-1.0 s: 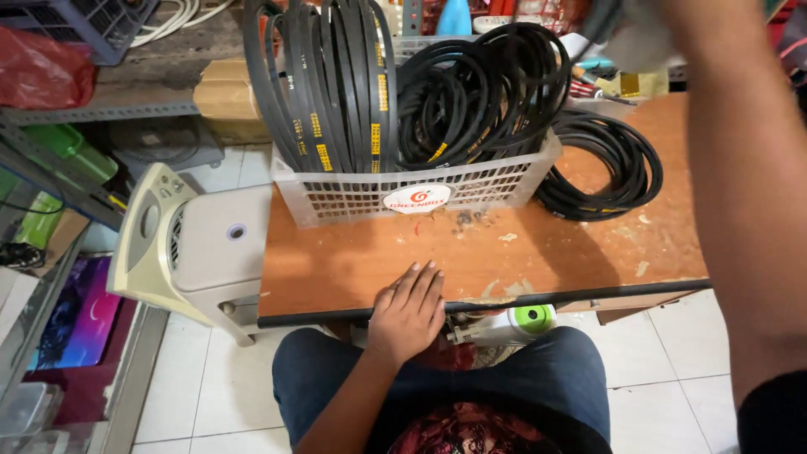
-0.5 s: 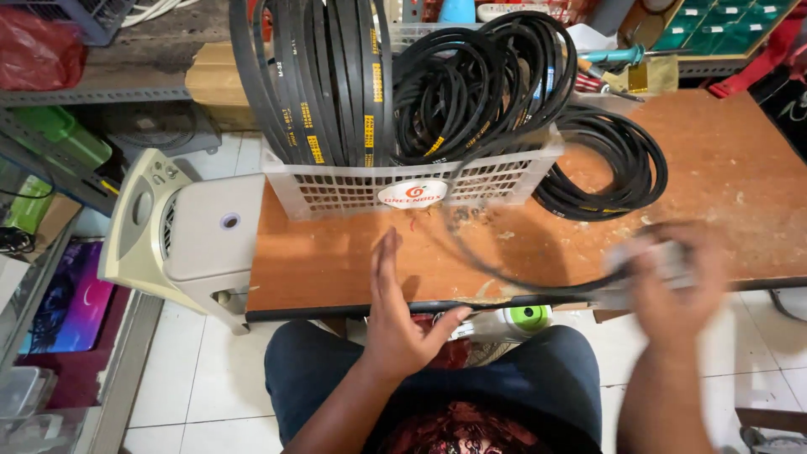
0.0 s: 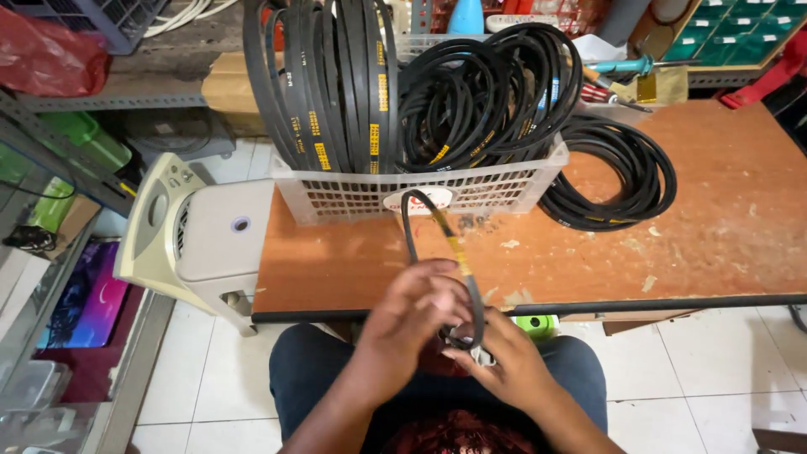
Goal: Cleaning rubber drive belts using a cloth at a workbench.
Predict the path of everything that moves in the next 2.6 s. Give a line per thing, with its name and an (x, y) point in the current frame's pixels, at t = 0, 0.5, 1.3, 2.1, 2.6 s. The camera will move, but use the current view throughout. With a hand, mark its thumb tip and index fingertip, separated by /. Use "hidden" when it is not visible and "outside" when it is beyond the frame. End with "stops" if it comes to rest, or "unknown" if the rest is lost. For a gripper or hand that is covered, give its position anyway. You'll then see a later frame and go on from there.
black rubber drive belt: (446, 261) (478, 265) (494, 272) (490, 294) (503, 310)
white cleaning cloth: (468, 347) (484, 321) (523, 273) (542, 278) (557, 262)
left hand: (442, 300)/(459, 274) (458, 300)/(463, 290) (480, 323)/(489, 320) (501, 353)/(491, 363) (488, 336)/(488, 351)
right hand: (450, 358)/(454, 324) (485, 325)/(496, 290) (509, 306)/(500, 297) (535, 292)/(544, 301) (557, 263)/(563, 272)

